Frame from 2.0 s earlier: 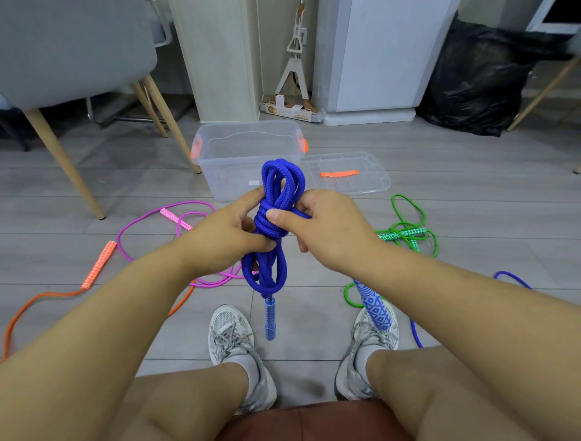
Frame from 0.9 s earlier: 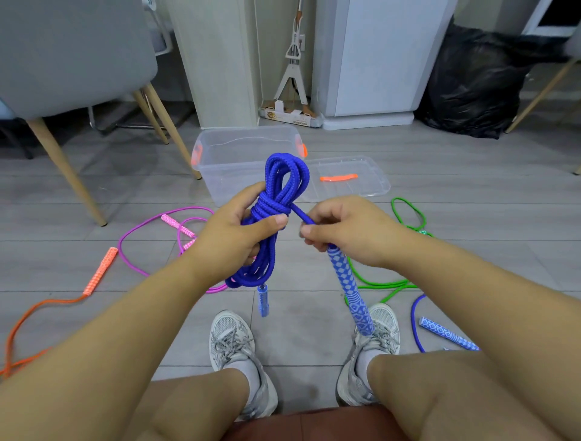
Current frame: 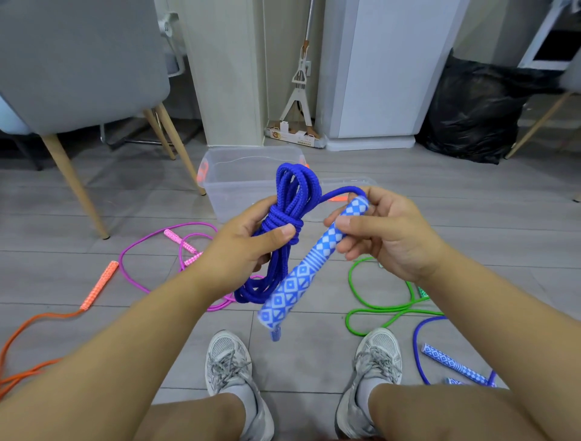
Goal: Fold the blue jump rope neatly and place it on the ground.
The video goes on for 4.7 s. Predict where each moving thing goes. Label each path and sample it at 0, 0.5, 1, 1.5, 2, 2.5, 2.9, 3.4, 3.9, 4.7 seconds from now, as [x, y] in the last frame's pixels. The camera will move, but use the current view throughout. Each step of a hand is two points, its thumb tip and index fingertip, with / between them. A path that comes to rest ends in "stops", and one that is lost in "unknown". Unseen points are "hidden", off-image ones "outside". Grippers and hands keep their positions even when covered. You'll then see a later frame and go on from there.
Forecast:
blue jump rope: [282, 225] [289, 212] [286, 215] [293, 201] [290, 209] [292, 212] [309, 232] [336, 235] [351, 276] [352, 281]
left hand: [294, 229]/[298, 200] [297, 215]/[308, 193] [298, 218]/[310, 191] [306, 199]/[315, 179] [301, 204]/[298, 186] [301, 214]/[297, 192] [321, 244]/[315, 221] [302, 257]/[290, 258] [277, 278]/[282, 272] [283, 281]/[275, 283]
right hand: [340, 227]/[341, 208] [340, 206]/[348, 188] [321, 235]/[333, 201] [319, 208]/[345, 185] [313, 224]/[326, 210] [319, 231]/[318, 229] [318, 215]/[319, 210] [360, 226]/[362, 214] [376, 271]/[378, 265] [382, 277]/[378, 268]

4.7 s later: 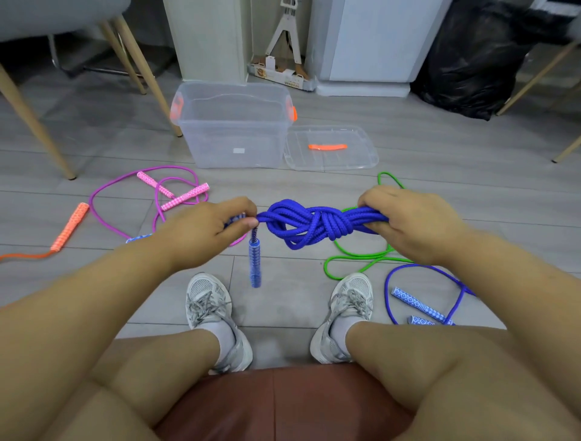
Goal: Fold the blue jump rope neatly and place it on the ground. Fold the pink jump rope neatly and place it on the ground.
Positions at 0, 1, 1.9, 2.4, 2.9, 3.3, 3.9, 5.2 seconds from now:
blue jump rope: [331, 224] [305, 231] [286, 191] [280, 253] stops
pink jump rope: [165, 200] [165, 200] [165, 200] [165, 200] [165, 200] [174, 204] [197, 209] [216, 151]
left hand: [260, 218]/[252, 221] [252, 246]/[256, 240] [238, 227]/[232, 228] [225, 241]/[219, 241] [181, 223]/[176, 215] [173, 234]/[163, 227] [212, 238]/[213, 234] [230, 147]/[243, 147]
right hand: [362, 217]/[358, 209] [314, 209]/[328, 212] [299, 209]/[299, 196] [286, 263]/[290, 262] [257, 221]/[260, 219] [251, 224]/[255, 224] [259, 231]/[264, 232] [248, 184]/[242, 165]

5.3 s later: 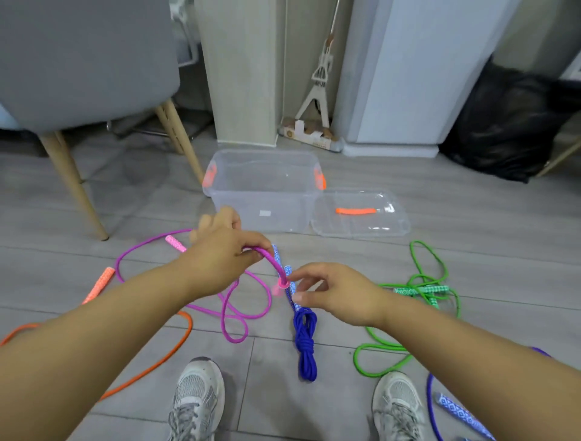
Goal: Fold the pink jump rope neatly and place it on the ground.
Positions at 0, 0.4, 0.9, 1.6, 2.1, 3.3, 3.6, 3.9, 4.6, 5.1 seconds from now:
pink jump rope: [250, 268] [254, 300] [270, 339] [297, 318] [327, 334] [348, 334] [341, 335] [331, 314] [319, 329] [273, 322]
left hand: [264, 249]/[277, 250] [253, 262]/[275, 268] [288, 283]/[313, 289] [265, 248]/[281, 254] [318, 265]/[317, 284] [327, 292]/[340, 284] [308, 261]/[307, 280] [265, 218]/[290, 219] [322, 247]/[335, 257] [265, 214]/[276, 241]
right hand: [288, 296]/[283, 284] [338, 323]/[336, 305] [351, 327]/[353, 294] [440, 305]/[441, 312] [422, 284]/[431, 310] [339, 349]/[345, 311] [356, 349]/[361, 336] [359, 334]/[351, 334] [324, 350]/[328, 385] [366, 353]/[365, 372]

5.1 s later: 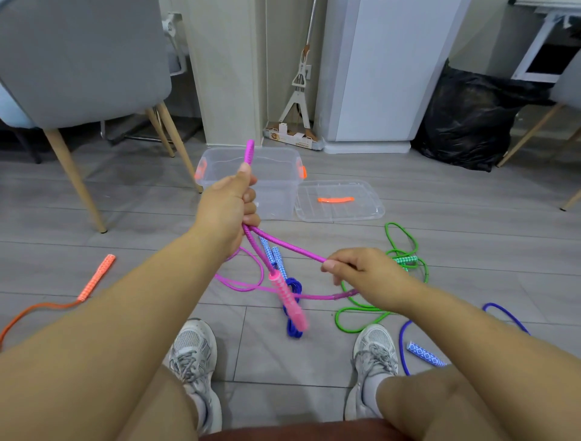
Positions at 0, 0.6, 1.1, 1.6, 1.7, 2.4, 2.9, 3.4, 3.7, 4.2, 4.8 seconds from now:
pink jump rope: [254, 236] [239, 248] [281, 247] [274, 244] [267, 242] [266, 229] [276, 224] [257, 223] [230, 220] [239, 224] [265, 238]
left hand: [246, 161]/[255, 180] [248, 188]/[244, 200] [297, 206]/[306, 218] [287, 196]/[303, 219] [278, 191]/[296, 214] [272, 187]/[285, 203] [295, 191]/[293, 203] [263, 181]/[273, 195] [228, 176]/[238, 189] [241, 185]/[252, 188] [272, 202]/[280, 215]
right hand: [324, 262]/[325, 277] [346, 251]/[346, 259] [310, 219]/[307, 229] [301, 222]/[309, 229] [310, 227]/[318, 236] [323, 212]/[325, 210] [299, 219]/[303, 213] [309, 234]/[315, 235] [347, 259]/[348, 275] [318, 248]/[320, 256] [290, 218]/[290, 232]

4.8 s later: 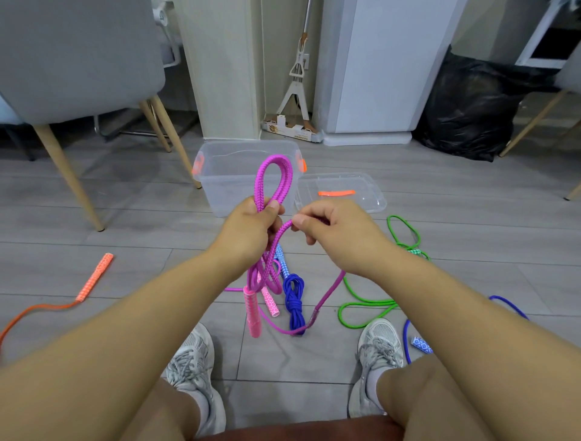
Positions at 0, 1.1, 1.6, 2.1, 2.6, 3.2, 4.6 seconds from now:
pink jump rope: [266, 236] [273, 238] [257, 231] [230, 218] [265, 215] [267, 216] [260, 234]
left hand: [273, 198]/[282, 212] [281, 192]/[288, 220] [274, 182]/[262, 211] [266, 198]/[241, 201] [274, 176]/[277, 189] [280, 179]/[284, 197] [275, 202]/[280, 223]
right hand: [292, 215]/[293, 230] [285, 219]/[288, 240] [296, 215]/[308, 226] [357, 215]/[352, 221] [297, 191]/[305, 198] [286, 212]/[285, 209] [271, 221]/[273, 234]

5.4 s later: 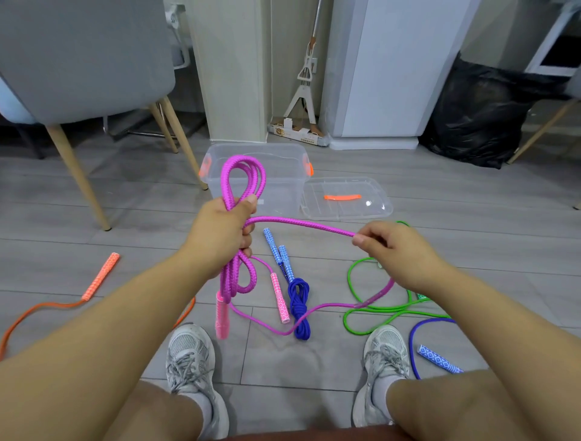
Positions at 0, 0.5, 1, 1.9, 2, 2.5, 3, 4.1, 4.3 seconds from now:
pink jump rope: [237, 230] [260, 231] [277, 229] [233, 223] [224, 218] [238, 228] [274, 247] [250, 236] [263, 234]
left hand: [255, 194]/[254, 212] [283, 200]/[272, 217] [293, 201]/[294, 220] [240, 193]/[250, 208] [230, 191]/[238, 203] [256, 203]/[265, 218] [287, 218]/[296, 236] [266, 208]/[257, 226] [278, 207]/[274, 225]
right hand: [350, 237]/[356, 250] [329, 206]/[330, 207] [302, 217]/[296, 198] [342, 260]/[341, 273] [352, 271]/[354, 284] [324, 254]/[327, 258] [284, 233]/[279, 235] [333, 220]/[332, 216] [311, 220]/[313, 221]

